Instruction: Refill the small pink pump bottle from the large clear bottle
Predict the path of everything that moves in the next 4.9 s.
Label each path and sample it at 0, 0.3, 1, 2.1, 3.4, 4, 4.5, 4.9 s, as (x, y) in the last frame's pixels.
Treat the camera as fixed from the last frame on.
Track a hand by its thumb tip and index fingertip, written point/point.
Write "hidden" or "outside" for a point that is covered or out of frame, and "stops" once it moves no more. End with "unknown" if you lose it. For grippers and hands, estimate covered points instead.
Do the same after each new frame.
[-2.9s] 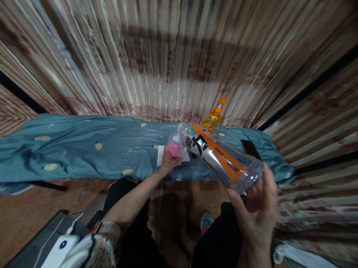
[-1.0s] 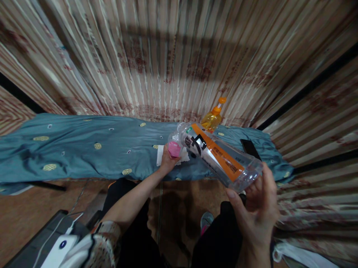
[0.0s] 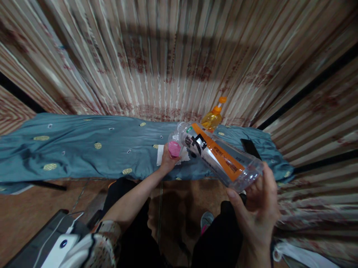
right hand: (222, 188)/(264, 163) (222, 188)/(263, 163) (222, 188)/(263, 162) (228, 185)/(266, 158) (224, 186)/(264, 160) stops

